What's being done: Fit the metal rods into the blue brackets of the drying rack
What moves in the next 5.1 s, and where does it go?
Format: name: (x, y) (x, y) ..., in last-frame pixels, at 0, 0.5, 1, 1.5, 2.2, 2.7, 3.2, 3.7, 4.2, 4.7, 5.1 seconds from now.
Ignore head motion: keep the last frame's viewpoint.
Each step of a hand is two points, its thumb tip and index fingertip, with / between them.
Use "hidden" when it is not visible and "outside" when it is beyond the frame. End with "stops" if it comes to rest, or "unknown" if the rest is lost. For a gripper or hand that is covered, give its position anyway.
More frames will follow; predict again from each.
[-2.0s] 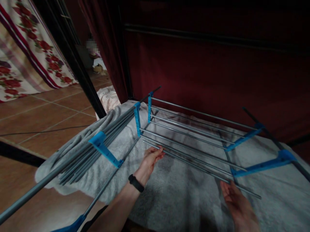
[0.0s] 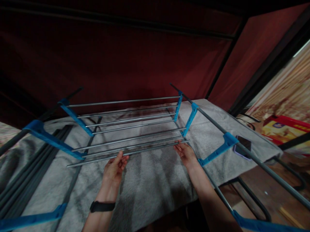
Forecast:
left hand: (123, 155)/(121, 156) (124, 156)/(122, 154) (121, 157)/(118, 154) (120, 159)/(117, 155) (117, 161)/(113, 156) (115, 158)/(113, 157) (117, 159)/(114, 157) (116, 158)/(112, 157) (115, 158)/(112, 158) (119, 158)/(115, 155) (114, 159)/(108, 159)
right hand: (178, 141)/(180, 142) (178, 143)/(182, 145) (178, 141)/(181, 144) (178, 144)/(182, 143) (178, 144)/(183, 146) (179, 143)/(184, 148) (178, 144)/(183, 144) (176, 142)/(180, 144) (173, 143)/(178, 144) (178, 144)/(181, 144) (179, 148)/(181, 145)

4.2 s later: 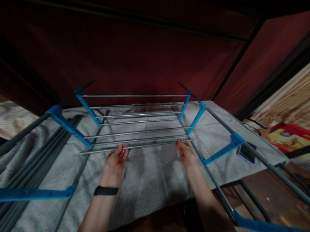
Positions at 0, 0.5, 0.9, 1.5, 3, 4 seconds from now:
gray metal rod: (141, 146) (144, 147) (146, 149) (149, 146) (150, 145) (146, 146)
left hand: (122, 149)/(119, 148) (125, 149)/(121, 146) (120, 150)/(116, 149) (114, 149)/(108, 151) (97, 150)/(97, 149) (125, 148)/(122, 148)
right hand: (178, 140)/(182, 141) (182, 141)/(185, 142) (183, 145)/(185, 143) (186, 146)/(188, 144) (191, 145)/(192, 142) (184, 142)/(189, 143)

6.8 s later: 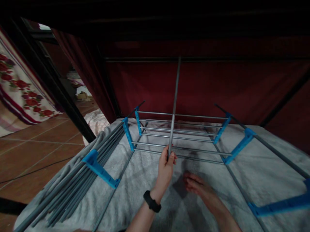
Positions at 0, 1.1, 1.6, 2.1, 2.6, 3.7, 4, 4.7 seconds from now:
gray metal rod: (173, 117) (179, 152) (179, 159) (179, 162) (178, 164) (187, 169) (188, 170) (184, 169)
left hand: (175, 153)/(173, 147) (161, 159)/(160, 156) (160, 163)/(159, 159) (165, 165)/(164, 162) (165, 164)/(167, 163) (172, 171)/(175, 172) (171, 171)/(175, 172) (171, 171)/(177, 171)
right hand: (188, 180)/(186, 177) (225, 162)/(224, 160) (233, 165)/(235, 164) (232, 164)/(235, 166) (228, 169)/(233, 169) (223, 174)/(226, 172) (224, 175)/(225, 172) (219, 170)/(224, 171)

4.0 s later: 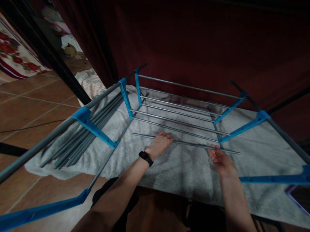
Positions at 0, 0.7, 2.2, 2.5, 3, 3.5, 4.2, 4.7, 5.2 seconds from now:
gray metal rod: (183, 142) (179, 141) (174, 139) (174, 137) (173, 137) (173, 134) (171, 126) (176, 125) (175, 124)
left hand: (167, 141)/(170, 143) (167, 141)/(173, 142) (171, 140)/(173, 140) (169, 137)/(171, 137) (169, 137)/(169, 137) (169, 135)/(169, 134) (166, 128)/(165, 126) (163, 127)/(164, 125) (162, 127)/(163, 123)
right hand: (215, 150)/(217, 148) (212, 146)/(217, 147) (214, 146)/(217, 146) (220, 145)/(222, 146) (223, 144)/(225, 147) (225, 139)/(228, 144) (224, 128)/(227, 133) (229, 124)/(231, 129) (225, 126)/(228, 128)

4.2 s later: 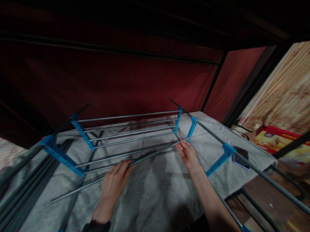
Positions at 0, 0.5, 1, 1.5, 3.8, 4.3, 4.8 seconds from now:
gray metal rod: (136, 162) (141, 158) (139, 157) (143, 156) (142, 154) (144, 151) (149, 148)
left hand: (131, 167)/(131, 163) (127, 167)/(128, 164) (126, 168)/(127, 162) (114, 170)/(119, 165) (93, 166)/(91, 166) (94, 165)/(91, 165) (100, 159)/(97, 158)

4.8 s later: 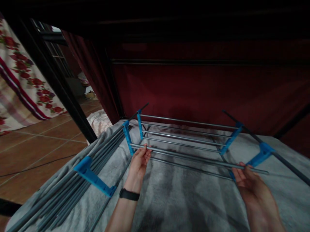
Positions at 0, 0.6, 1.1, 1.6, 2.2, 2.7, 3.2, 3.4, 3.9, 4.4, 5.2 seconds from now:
gray metal rod: (190, 157) (177, 151) (179, 153) (181, 153) (179, 151) (184, 149) (183, 149) (183, 149) (183, 148) (183, 150) (183, 151)
left hand: (148, 147)/(147, 146) (142, 148)/(142, 145) (143, 150)/(143, 146) (144, 150)/(144, 148) (144, 146)/(143, 146) (147, 140)/(145, 144) (132, 143)/(128, 144) (130, 141)/(125, 140) (133, 139)/(128, 135) stops
right hand: (245, 168)/(251, 173) (237, 162)/(241, 166) (234, 156)/(235, 157) (234, 157)/(236, 159) (235, 158)/(235, 157) (212, 156)/(212, 155) (209, 156)/(211, 157) (210, 156)/(212, 157) (209, 156)/(211, 157) stops

